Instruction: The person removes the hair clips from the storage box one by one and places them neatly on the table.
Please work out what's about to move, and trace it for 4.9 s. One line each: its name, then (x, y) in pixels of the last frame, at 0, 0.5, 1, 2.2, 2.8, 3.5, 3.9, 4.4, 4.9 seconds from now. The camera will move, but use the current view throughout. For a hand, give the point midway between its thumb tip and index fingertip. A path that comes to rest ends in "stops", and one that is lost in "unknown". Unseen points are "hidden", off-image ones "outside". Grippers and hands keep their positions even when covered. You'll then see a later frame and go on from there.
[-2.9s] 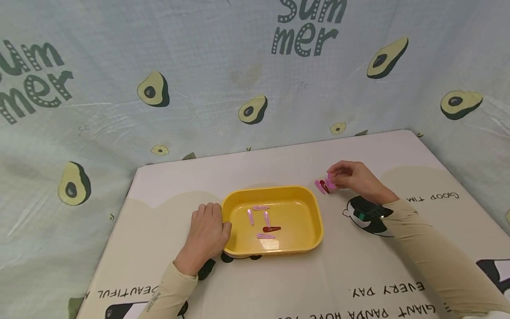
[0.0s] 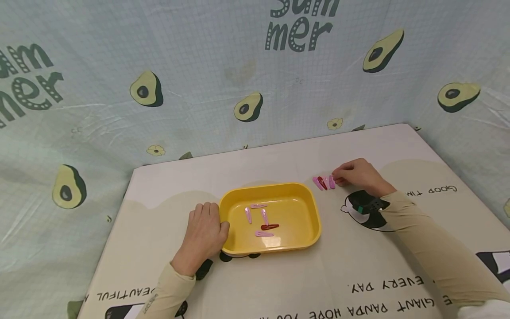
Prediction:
right hand: (330, 173) (329, 169) (317, 166) (276, 181) (260, 194) (257, 206) (257, 206) (257, 209) (258, 215)

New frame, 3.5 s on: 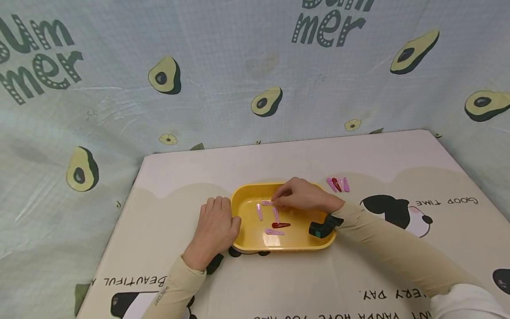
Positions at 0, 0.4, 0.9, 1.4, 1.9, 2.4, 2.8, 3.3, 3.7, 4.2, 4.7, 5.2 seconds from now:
pink hair clip: (276, 214) (276, 214) (276, 214) (275, 214) (275, 214) (275, 215) (275, 216) (276, 215) (275, 214) (277, 210) (279, 207) (284, 205)
right hand: (271, 204) (271, 204) (271, 207) (271, 213) (273, 214) (273, 213) (275, 214) (274, 214) (274, 214) (273, 211) (275, 207) (280, 205)

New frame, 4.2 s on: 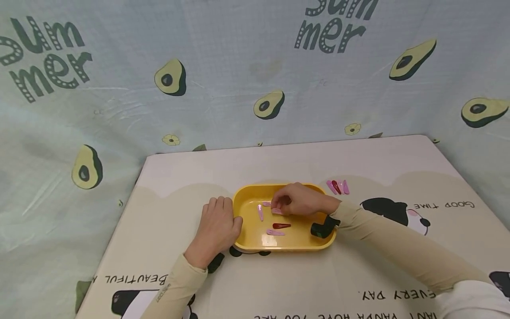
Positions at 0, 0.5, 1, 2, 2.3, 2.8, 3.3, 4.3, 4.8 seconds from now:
pink hair clip: (277, 211) (280, 208) (285, 207) (297, 201) (305, 196) (320, 191) (336, 186) (355, 183) (354, 184)
right hand: (274, 211) (277, 208) (281, 206) (293, 199) (300, 194) (314, 188) (331, 184) (350, 179) (350, 180)

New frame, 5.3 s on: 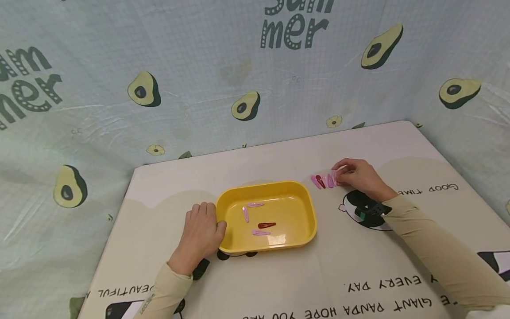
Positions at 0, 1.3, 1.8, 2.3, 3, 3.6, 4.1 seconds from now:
right hand: (331, 174) (332, 176) (333, 175) (325, 171) (298, 173) (277, 177) (262, 189)

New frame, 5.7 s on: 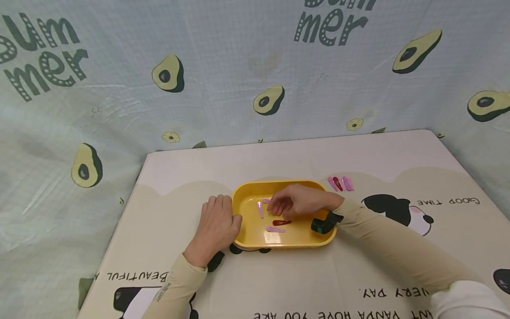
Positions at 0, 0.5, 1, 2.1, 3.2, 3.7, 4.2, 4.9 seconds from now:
red hair clip: (281, 222) (281, 222) (281, 224) (282, 222) (279, 218) (278, 215) (278, 211) (283, 206)

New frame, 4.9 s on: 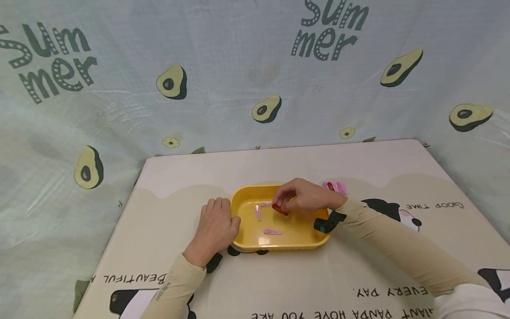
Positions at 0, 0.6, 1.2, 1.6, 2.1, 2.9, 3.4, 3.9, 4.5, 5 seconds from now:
red hair clip: (280, 209) (293, 200) (311, 191) (323, 186) (334, 184) (348, 184) stops
right hand: (275, 208) (289, 199) (306, 188) (319, 184) (332, 182) (344, 181) (347, 181) stops

